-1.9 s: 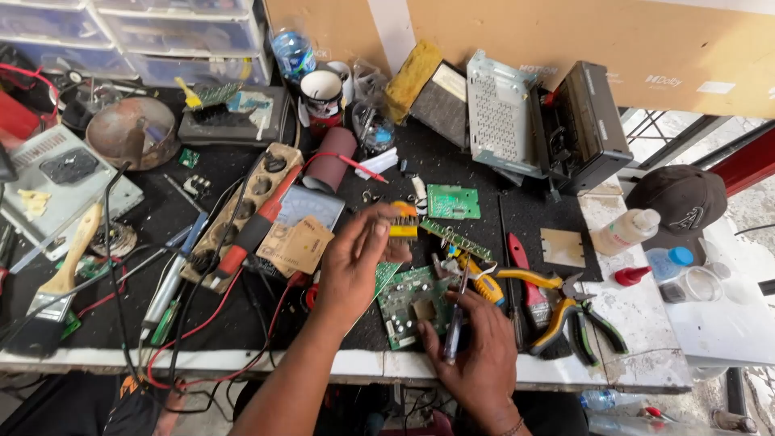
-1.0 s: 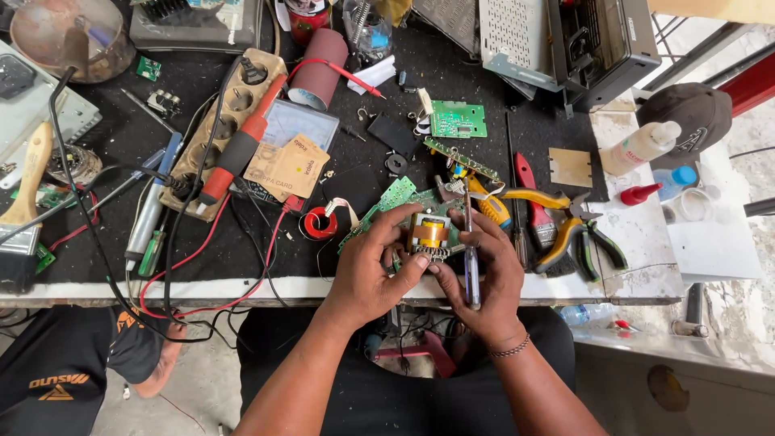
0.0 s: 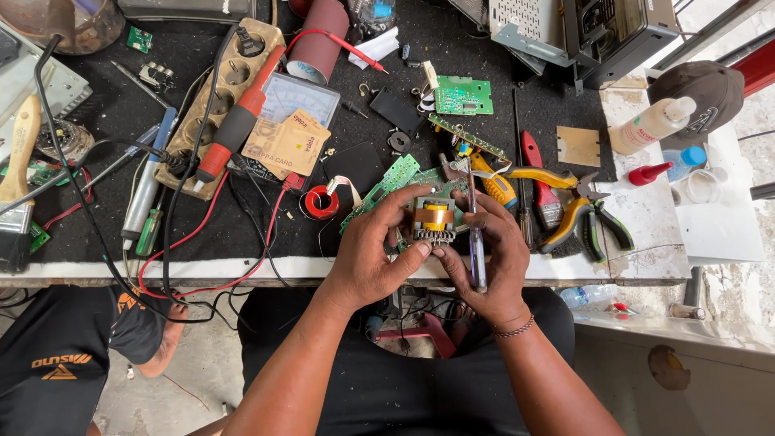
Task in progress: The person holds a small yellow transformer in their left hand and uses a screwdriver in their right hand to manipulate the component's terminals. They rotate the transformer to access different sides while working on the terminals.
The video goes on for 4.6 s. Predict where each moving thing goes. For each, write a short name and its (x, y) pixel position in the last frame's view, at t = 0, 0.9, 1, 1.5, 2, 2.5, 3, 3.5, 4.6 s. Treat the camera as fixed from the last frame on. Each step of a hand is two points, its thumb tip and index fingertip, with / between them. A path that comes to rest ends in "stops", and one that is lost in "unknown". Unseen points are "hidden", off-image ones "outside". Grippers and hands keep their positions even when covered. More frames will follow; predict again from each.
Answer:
left hand: (427, 247)/(427, 188) (421, 250)/(427, 194) (420, 249)/(426, 195) (423, 246)/(427, 196) (426, 244)/(426, 201) (429, 240)/(423, 207) (422, 242)/(426, 191) (423, 230)/(427, 204) (409, 222)/(407, 211)
right hand: (437, 246)/(467, 224) (441, 245)/(468, 224) (442, 245)/(468, 224) (443, 242)/(467, 222) (445, 241)/(464, 223) (423, 253)/(461, 222) (439, 247)/(462, 214) (425, 249)/(463, 207) (429, 243)/(458, 211)

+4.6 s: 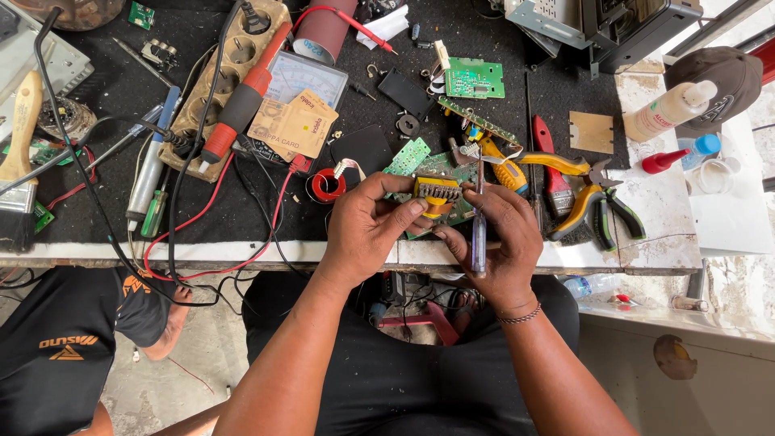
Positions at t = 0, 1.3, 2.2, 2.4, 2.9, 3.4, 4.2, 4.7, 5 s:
small yellow transformer: (436, 195) (442, 200) (442, 201) (442, 202) (442, 202) (443, 202) (444, 198) (413, 189) (405, 208)
purple-handled screwdriver: (480, 224) (480, 227) (480, 228) (480, 228) (480, 230) (481, 229) (481, 227) (493, 232) (501, 231)
left hand: (418, 206)/(416, 195) (433, 219)/(423, 199) (430, 216)/(424, 193) (433, 220)/(424, 189) (434, 218)/(425, 193) (429, 212)/(425, 198) (433, 219)/(423, 192) (407, 211)/(392, 167) (406, 230)/(404, 163)
right hand: (438, 228)/(468, 195) (445, 226)/(470, 199) (442, 225)/(470, 201) (442, 226)/(471, 203) (441, 228)/(470, 205) (442, 226)/(471, 203) (442, 224)/(471, 198) (468, 223)/(475, 198) (482, 221)/(482, 194)

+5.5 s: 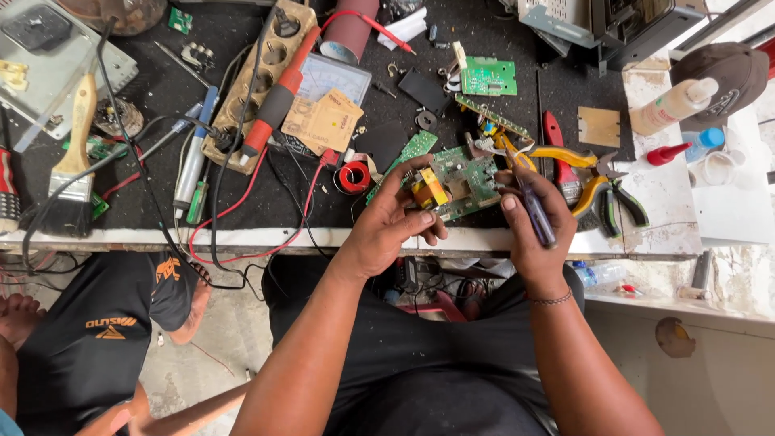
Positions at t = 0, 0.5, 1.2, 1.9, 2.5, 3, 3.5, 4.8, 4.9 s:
small yellow transformer: (426, 189) (442, 194) (447, 209) (450, 200) (447, 197) (450, 202) (451, 205) (450, 202) (449, 199)
purple-handled screwdriver: (532, 206) (574, 231) (526, 274) (510, 267) (516, 257) (526, 242) (541, 239) (487, 279) (480, 280)
copper foil strip: (423, 193) (440, 197) (448, 216) (453, 204) (451, 199) (453, 208) (455, 211) hidden hidden
left hand: (430, 217)/(426, 157) (446, 222)/(439, 167) (458, 235)/(453, 178) (466, 222)/(453, 175) (464, 219)/(449, 175) (463, 224)/(453, 175) (467, 231)/(454, 175) (448, 220)/(450, 168) (448, 215)/(449, 168)
right hand: (507, 198)/(517, 170) (542, 222)/(540, 198) (487, 262)/(487, 241) (480, 242)/(481, 225) (482, 240)/(479, 226) (485, 225)/(484, 212) (506, 215)/(504, 201) (452, 269)/(447, 246) (449, 266)/(439, 244)

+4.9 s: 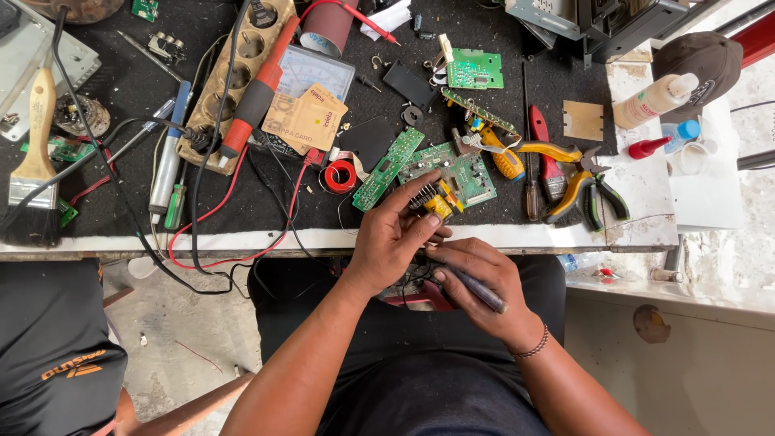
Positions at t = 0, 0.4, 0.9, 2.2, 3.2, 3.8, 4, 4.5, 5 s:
small yellow transformer: (438, 201) (440, 198) (445, 202) (508, 187) (512, 192) (499, 206) (476, 225) (458, 227) (450, 236)
purple-handled screwdriver: (470, 282) (514, 245) (490, 229) (555, 222) (564, 227) (540, 238) (524, 249) (528, 257) (533, 274)
copper foil strip: hidden hidden hidden (458, 213) (438, 133) hidden hidden hidden hidden
left hand: (437, 217)/(438, 170) (433, 216)/(436, 165) (432, 225)/(436, 172) (431, 215)/(453, 205) (402, 155)/(416, 128) (462, 224)/(455, 178) (464, 247)/(456, 195) (446, 250)/(442, 194) (444, 259)/(438, 200)
right hand: (439, 268)/(429, 247) (459, 242)/(487, 202) (446, 234)/(472, 196) (528, 195)/(504, 180) (534, 202)/(518, 184) (497, 220)/(508, 194) (472, 246)/(497, 212) (467, 261)/(497, 215) (495, 260)/(510, 227)

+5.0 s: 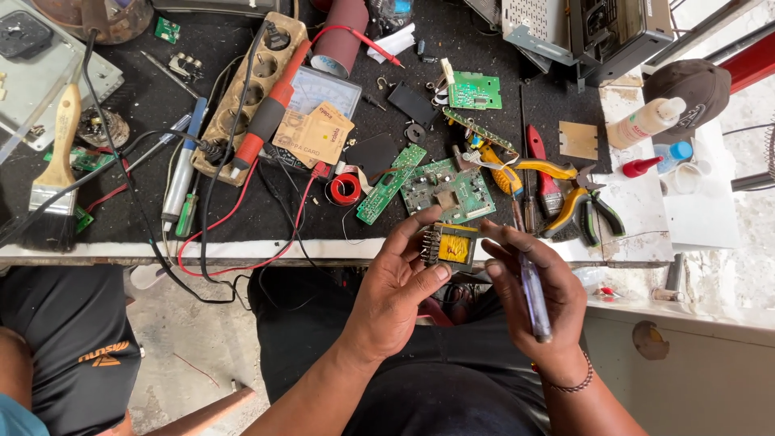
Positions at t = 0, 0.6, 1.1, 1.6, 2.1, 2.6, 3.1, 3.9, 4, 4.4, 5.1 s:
small yellow transformer: (451, 246) (464, 252) (438, 242) (426, 245) (425, 249) (428, 251) (437, 259) (434, 266) (434, 266) (434, 267) (435, 261)
purple-handled screwdriver: (530, 283) (528, 276) (547, 289) (524, 329) (526, 333) (533, 334) (540, 327) (542, 337) (542, 339) (531, 343) (541, 331)
left hand: (444, 268)/(439, 212) (437, 261)/(441, 240) (419, 258)/(421, 225) (417, 275)/(428, 219) (440, 275)/(436, 210) (446, 282)/(439, 210) (458, 286)/(453, 222) (452, 293)/(457, 229) (450, 293)/(456, 229) (448, 295)/(454, 230) (449, 289)/(456, 224)
right hand: (494, 270)/(507, 238) (487, 266)/(496, 235) (512, 276)/(510, 233) (477, 316)/(472, 280) (484, 324)/(475, 285) (485, 316)/(488, 291) (487, 305)/(490, 273) (486, 315)/(481, 284) (485, 316)/(480, 288) (479, 320)/(480, 297) (489, 306)/(489, 284)

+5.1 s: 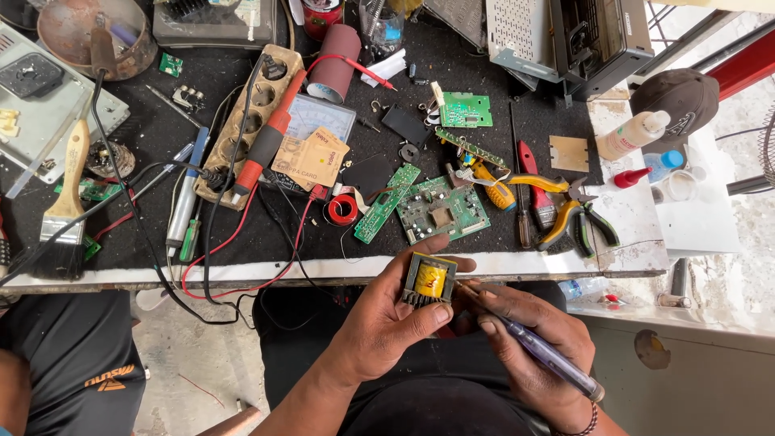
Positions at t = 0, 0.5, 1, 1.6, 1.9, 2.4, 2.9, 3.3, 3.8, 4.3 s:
small yellow transformer: (430, 280) (431, 279) (427, 281) (427, 289) (428, 294) (432, 295) (428, 282) (427, 279) (432, 272) (432, 264)
purple-handled screwdriver: (536, 346) (534, 350) (530, 348) (534, 355) (534, 342) (534, 333) (536, 340) (535, 339) (545, 349) (515, 366)
left hand: (444, 308)/(450, 243) (447, 307)/(450, 241) (444, 307)/(442, 238) (445, 315)/(446, 249) (446, 323)/(453, 270) (448, 323)/(460, 272) (448, 309)/(456, 258) (446, 304)/(455, 255) (427, 286)/(439, 242) (428, 285)/(425, 235)
right hand: (485, 322)/(484, 301) (482, 322)/(481, 295) (480, 322)/(477, 294) (479, 327)/(479, 297) (482, 325)/(481, 301) (481, 324)/(478, 301) (482, 318)/(483, 295) (479, 317)/(478, 293) (492, 322)/(488, 299) (473, 341)/(473, 305)

